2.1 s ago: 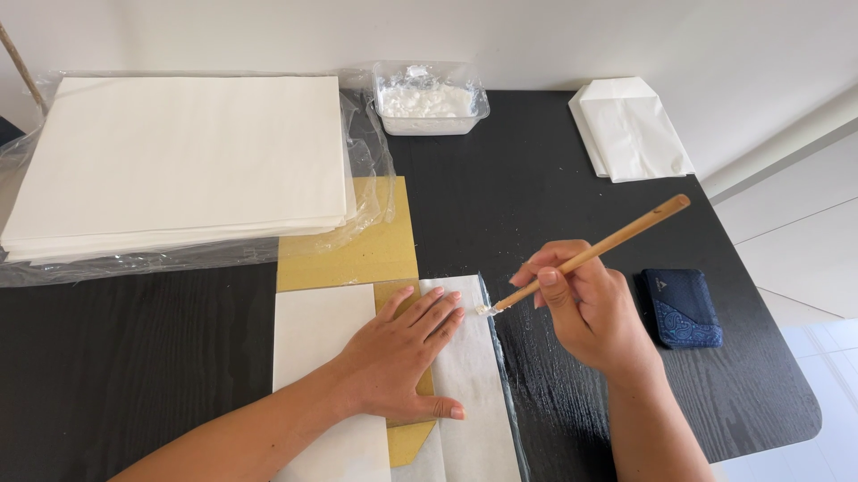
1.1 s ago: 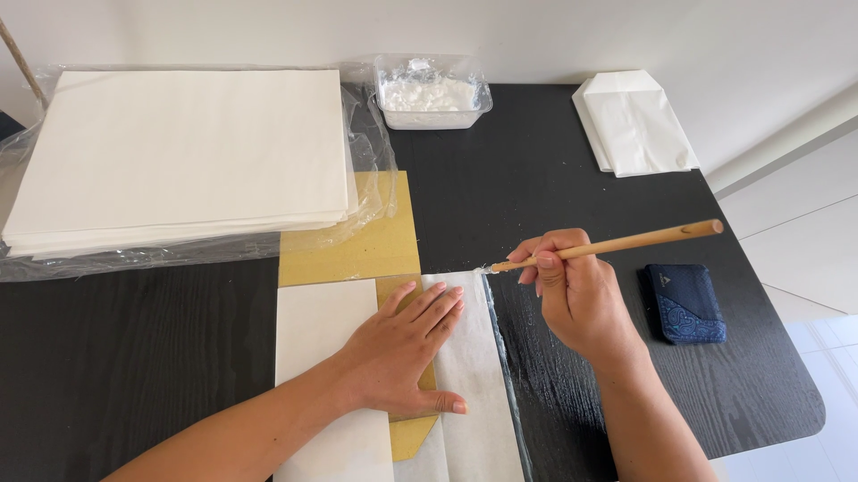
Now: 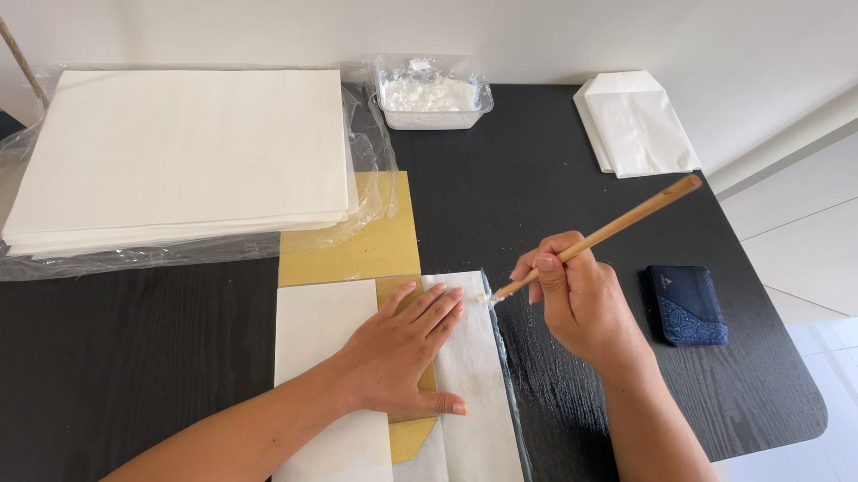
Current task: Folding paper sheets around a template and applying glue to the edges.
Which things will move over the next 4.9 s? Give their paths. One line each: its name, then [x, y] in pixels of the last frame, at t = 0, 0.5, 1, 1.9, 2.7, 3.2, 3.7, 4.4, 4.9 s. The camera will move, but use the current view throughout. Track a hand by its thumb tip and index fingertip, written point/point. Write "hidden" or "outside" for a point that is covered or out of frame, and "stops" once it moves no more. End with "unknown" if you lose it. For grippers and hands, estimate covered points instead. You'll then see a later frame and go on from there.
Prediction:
wooden glue brush: [590, 241] [600, 242] [611, 241] [621, 234] [608, 235] [686, 258] [742, 271] [813, 301] outside
blue wallet: [686, 305] [686, 305] [686, 305] [686, 305] [686, 305] [686, 305] [667, 312] [822, 391] hidden
right hand: [542, 256]/[531, 271] [548, 256]/[538, 269] [557, 253]/[552, 268] [567, 254]/[563, 262] [546, 266]/[547, 271] [709, 245]/[683, 252] [769, 258]/[741, 254] outside/[824, 286] outside

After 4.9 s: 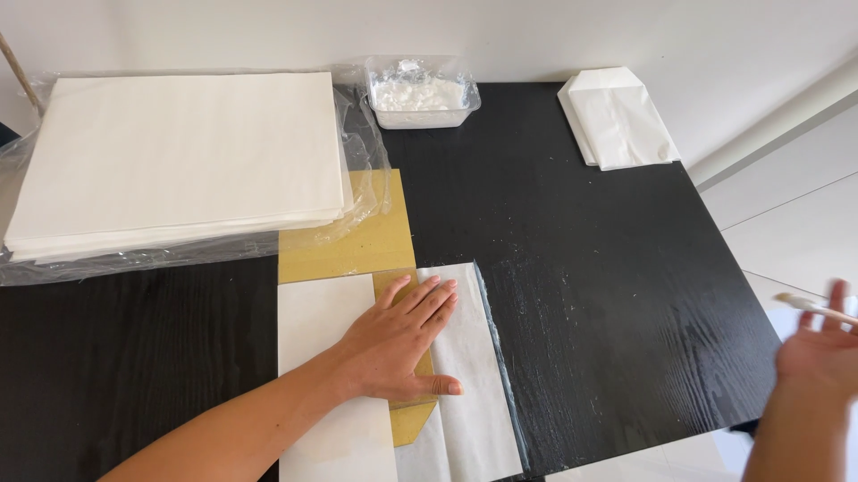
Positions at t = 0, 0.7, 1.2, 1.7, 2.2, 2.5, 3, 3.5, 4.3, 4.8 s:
wooden glue brush: [838, 316] [651, 336] [660, 332] [658, 342] [637, 342] [632, 340] [664, 363] [680, 398] [656, 406] [672, 432]
right hand: outside [576, 334]/[564, 323] [583, 336]/[569, 327] [587, 346]/[572, 336] [582, 349]/[566, 349] [573, 342]/[562, 342] [597, 360]/[581, 354] [604, 394]/[586, 382] [599, 406]/[580, 403] [611, 429]/[590, 423]

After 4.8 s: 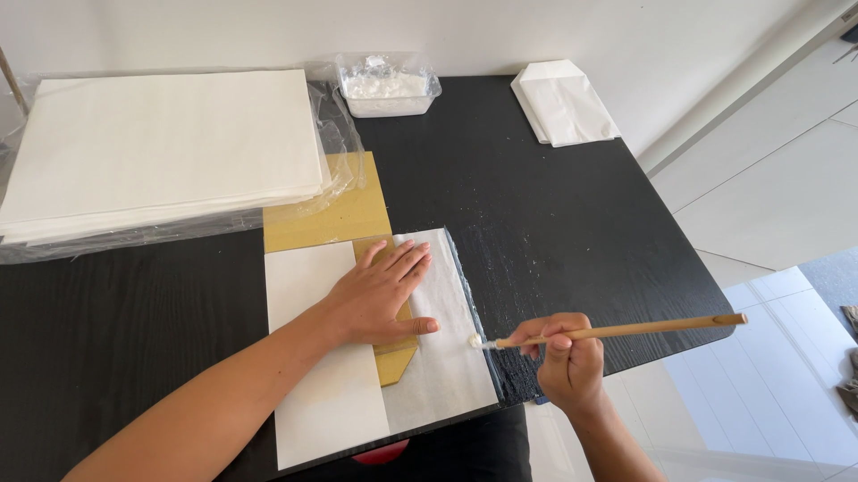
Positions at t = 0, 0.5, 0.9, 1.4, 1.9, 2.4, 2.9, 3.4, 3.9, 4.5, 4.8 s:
wooden glue brush: [609, 331] [667, 354] [634, 378] [648, 387] [632, 381] [631, 384] [662, 401] [648, 403] [664, 358] [540, 218] [539, 233]
right hand: [560, 335]/[545, 338] [578, 347]/[575, 332] [547, 359]/[552, 352] [554, 375]/[556, 372] [545, 375]/[545, 385] [544, 374]/[544, 377] [565, 387]/[564, 384] [556, 403]/[557, 407] [583, 350]/[580, 351] [471, 218]/[482, 222] [471, 236]/[482, 242]

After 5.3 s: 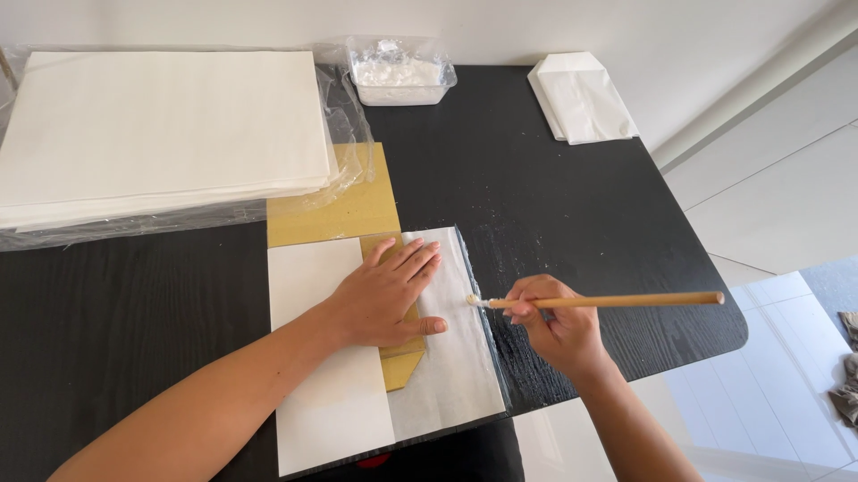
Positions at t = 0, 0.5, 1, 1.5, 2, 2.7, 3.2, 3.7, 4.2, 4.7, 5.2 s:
wooden glue brush: [597, 301] [620, 366] [710, 363] [637, 149] [461, 65] [457, 68] [460, 77] stops
white paper sheet: [381, 337] [381, 337] [382, 340] [379, 336] [377, 315] [370, 312] [370, 317] [370, 350] [373, 347] [377, 342] [346, 350]
left hand: [451, 328]/[436, 267] [447, 327]/[441, 259] [443, 301]/[434, 242] [441, 285]/[420, 233] [411, 249]/[412, 214] [400, 238]/[406, 207] [398, 238]/[401, 205] [401, 234]/[399, 205] [351, 384]/[331, 281] [350, 392]/[339, 291] [350, 392]/[339, 292]
right hand: [513, 302]/[518, 308] [540, 380]/[545, 379] [604, 388]/[598, 383] [593, 131]/[575, 140] [449, 52]/[449, 63] [474, 47]/[464, 72] [491, 116]/[455, 137] [512, 297]/[447, 279] [509, 299]/[455, 290] [507, 295]/[457, 287] [443, 291]/[386, 281]

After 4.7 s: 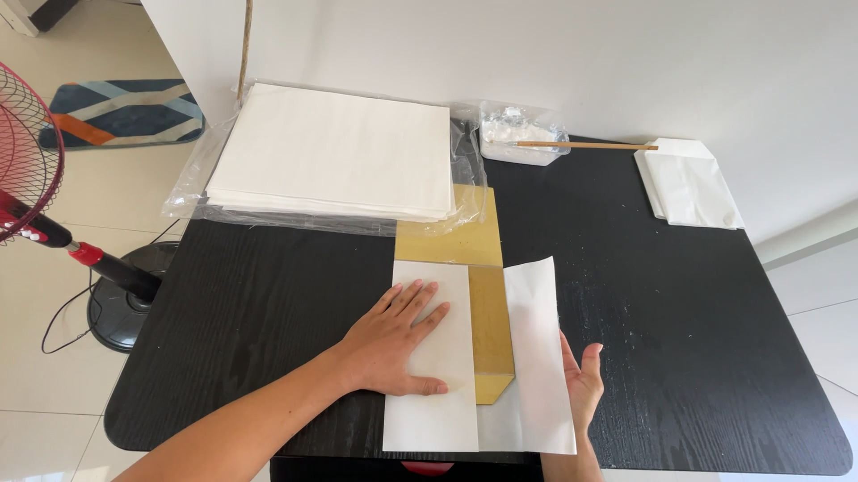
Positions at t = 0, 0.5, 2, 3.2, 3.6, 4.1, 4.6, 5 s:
white paper sheet: [473, 355] [450, 354] [455, 359] [454, 357] stops
left hand: [448, 390]/[449, 304] [448, 389]/[449, 304] outside/[469, 469] [389, 406]/[425, 370] [402, 402]/[428, 367] [422, 364]/[434, 341] [430, 344]/[431, 312] [438, 346]/[436, 344]
right hand: [597, 342]/[548, 325] [544, 323]/[491, 304] [482, 304]/[469, 277] [511, 434]/[488, 376] [508, 417]/[484, 372] [483, 398]/[481, 344] [497, 370]/[488, 340] [490, 357]/[484, 333]

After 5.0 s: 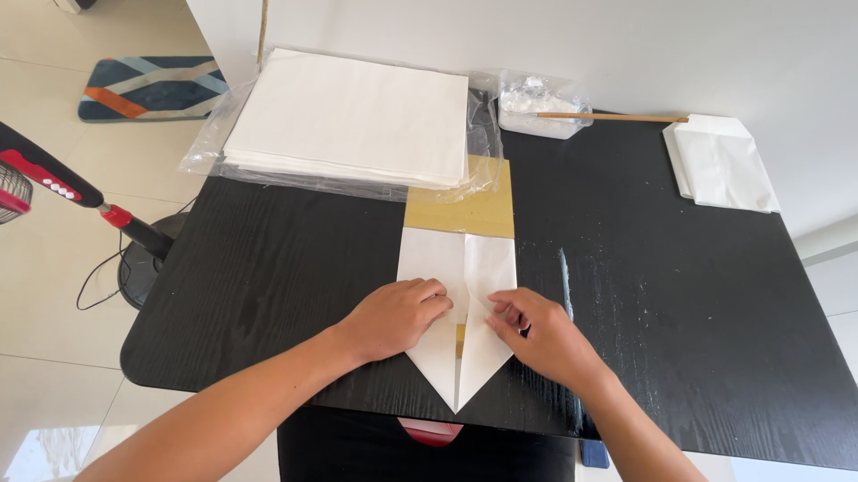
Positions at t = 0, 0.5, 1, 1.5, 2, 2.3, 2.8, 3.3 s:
left hand: [442, 311]/[440, 311] [440, 312]/[450, 312] [445, 314]/[455, 306] [443, 325]/[458, 299] [443, 328]/[455, 298] [443, 329]/[454, 286] [452, 361]/[448, 290] [455, 403]/[443, 297]
right hand: [494, 324]/[489, 301] [492, 317]/[485, 295] [489, 321]/[481, 295] [486, 330]/[472, 298] [473, 335]/[468, 292] [470, 333]/[466, 290] [466, 331]/[462, 289] [478, 393]/[482, 308]

